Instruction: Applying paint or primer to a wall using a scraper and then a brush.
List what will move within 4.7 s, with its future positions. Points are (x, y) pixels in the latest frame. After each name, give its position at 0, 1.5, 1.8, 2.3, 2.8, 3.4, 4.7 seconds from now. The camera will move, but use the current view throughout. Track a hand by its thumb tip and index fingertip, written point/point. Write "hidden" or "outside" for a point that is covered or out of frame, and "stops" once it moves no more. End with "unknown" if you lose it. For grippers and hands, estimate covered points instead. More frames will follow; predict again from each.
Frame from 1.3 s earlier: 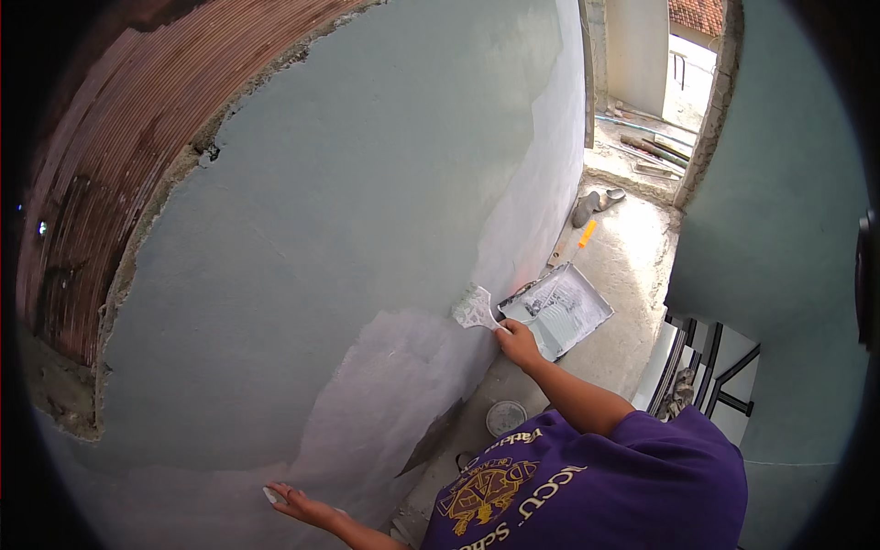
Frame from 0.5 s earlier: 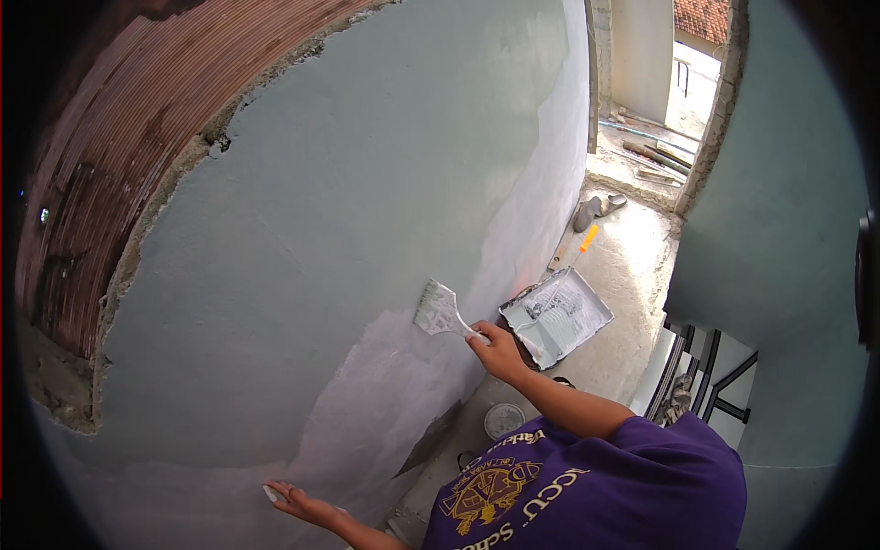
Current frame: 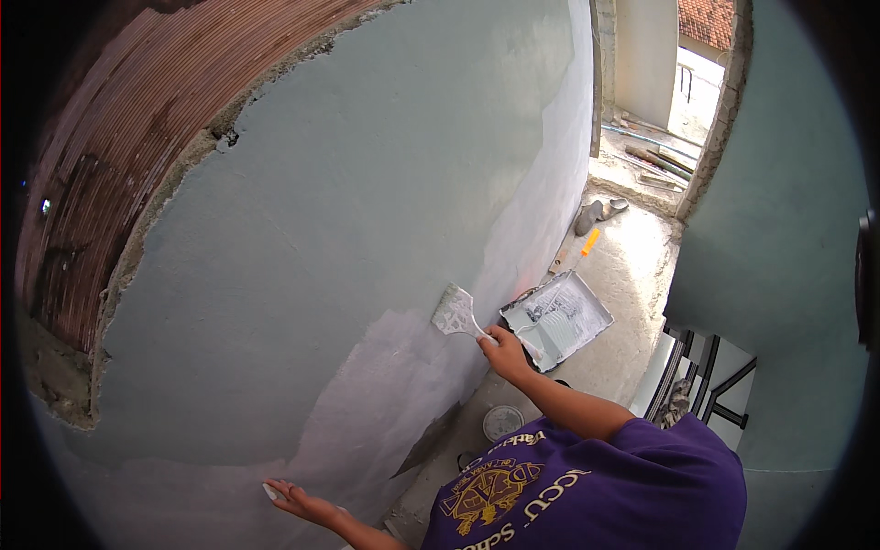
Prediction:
wide paint brush with white handle: (457, 313) (451, 307) (443, 309) (447, 314) (448, 316) (448, 311) (432, 310)
right hand: (482, 338)/(484, 339) (483, 334)/(481, 335) (471, 336)/(470, 336) (476, 339)/(475, 340) (477, 340)/(477, 342) (474, 338)/(476, 339) (464, 337)/(463, 340)

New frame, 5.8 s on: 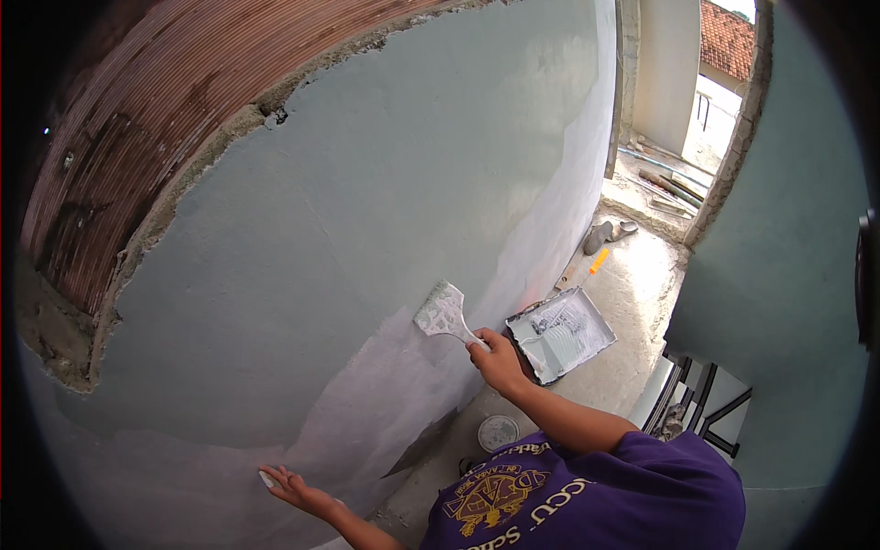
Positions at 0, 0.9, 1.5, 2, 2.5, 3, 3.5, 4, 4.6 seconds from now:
wide paint brush with white handle: (444, 313) (460, 322) (437, 314) (440, 313) (424, 312) (431, 320) (434, 316) (430, 314) (439, 321)
right hand: (470, 344)/(468, 345) (481, 350)/(479, 351) (464, 346)/(463, 346) (468, 343)/(467, 344) (454, 347)/(451, 346) (458, 354)/(456, 354) (463, 348)/(461, 350) (459, 347)/(456, 350) (469, 355)/(466, 356)

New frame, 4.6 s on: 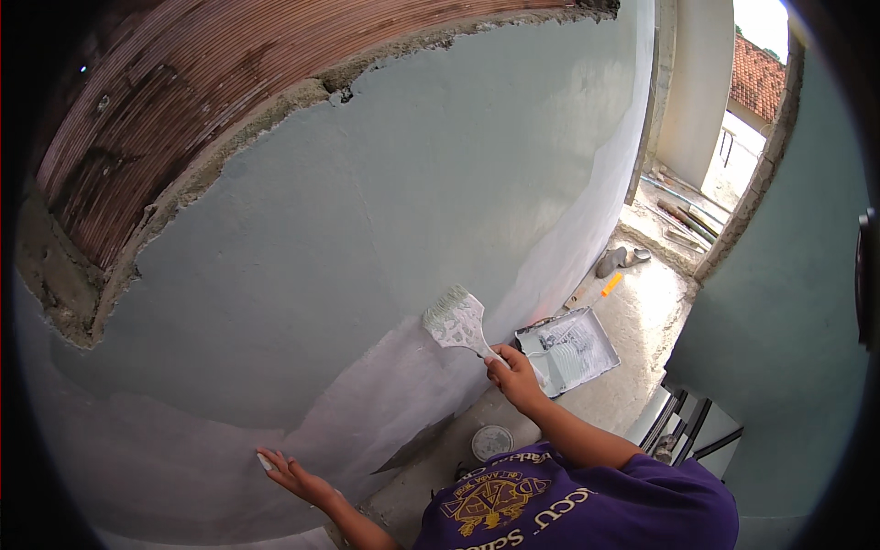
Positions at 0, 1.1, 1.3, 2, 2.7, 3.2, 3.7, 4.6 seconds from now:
wide paint brush with white handle: (458, 323) (472, 310) (457, 320) (422, 353) (467, 328) (434, 334) (449, 343) (428, 334)
left hand: (288, 462)/(261, 453) (246, 480)/(240, 467) (238, 466)/(239, 451) (226, 466)/(239, 449) stops
right hand: (484, 359)/(480, 361) (489, 354)/(483, 355) (476, 357)/(467, 358) (453, 387)/(445, 388) (477, 371)/(467, 370) (456, 380)/(447, 379) (467, 380)/(461, 383) (453, 368)/(447, 374)

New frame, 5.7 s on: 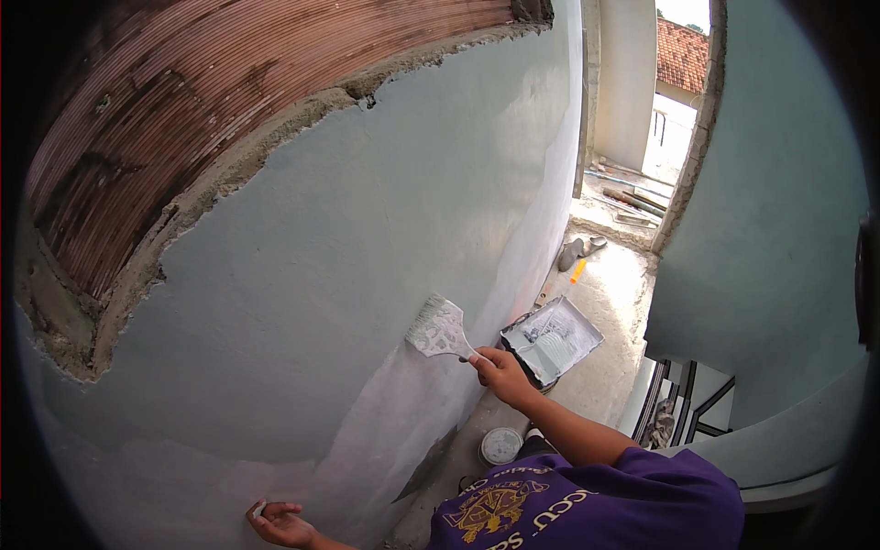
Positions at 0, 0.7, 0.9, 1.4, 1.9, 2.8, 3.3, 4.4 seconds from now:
wide paint brush with white handle: (443, 331) (467, 335) (453, 323) (444, 317) (478, 334) (461, 329) (458, 331) (478, 318)
right hand: (473, 358)/(466, 365) (487, 358)/(482, 364) (478, 351)/(470, 358) (474, 351)/(465, 359) (493, 358)/(490, 364) (484, 353)/(479, 361) (483, 356)/(479, 363) (498, 344)/(492, 351)

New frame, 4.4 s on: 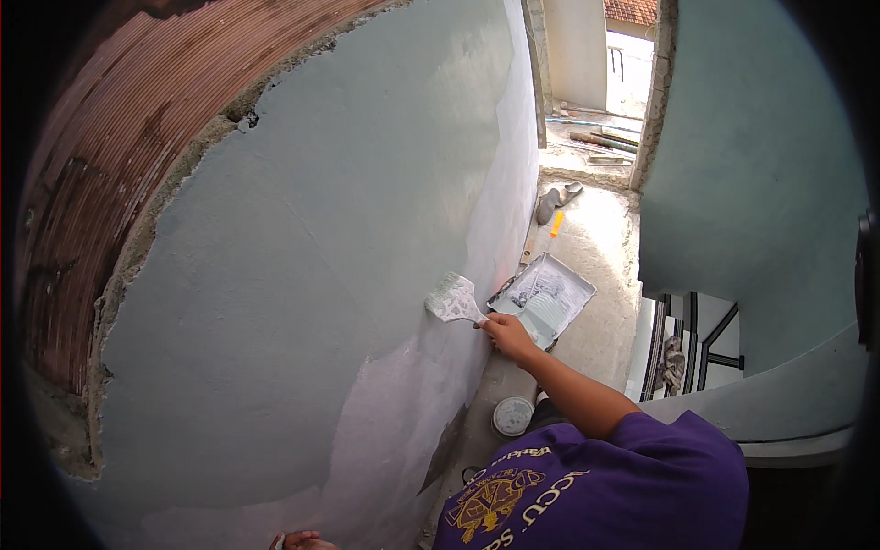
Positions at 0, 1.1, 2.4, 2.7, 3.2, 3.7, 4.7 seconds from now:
wide paint brush with white handle: (455, 301) (458, 307) (479, 313) (454, 321) (457, 318) (475, 310) (473, 292)
right hand: (481, 324)/(477, 331) (483, 327)/(483, 324) (495, 331)/(497, 329) (479, 341)/(482, 337) (475, 337)/(480, 334) (488, 325)/(491, 329) (493, 307)/(490, 315)

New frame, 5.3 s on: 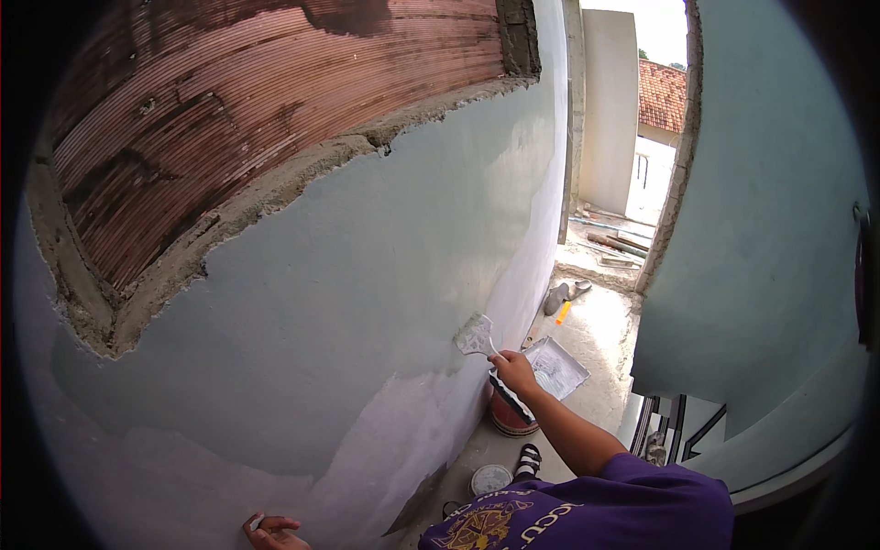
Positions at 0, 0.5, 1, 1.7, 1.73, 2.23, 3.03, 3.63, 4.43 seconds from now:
wide paint brush with white handle: (477, 338) (476, 335) (445, 253) (437, 322) (437, 314) (457, 327) (560, 383) (530, 394) (522, 399)
left hand: (255, 531)/(262, 514) (254, 530)/(257, 513) (255, 531)/(257, 515) (259, 531)/(262, 513) (259, 531)/(262, 513) (279, 526)/(286, 511) (442, 452)/(448, 454) (461, 458)/(460, 457) (458, 459)/(457, 462)
right hand: (491, 357)/(489, 359) (490, 357)/(488, 359) (484, 294)/(465, 301) (474, 338)/(469, 350) (474, 331)/(468, 344) (490, 346)/(482, 357) (569, 394)/(570, 399) (541, 403)/(544, 403) (538, 408)/(540, 409)

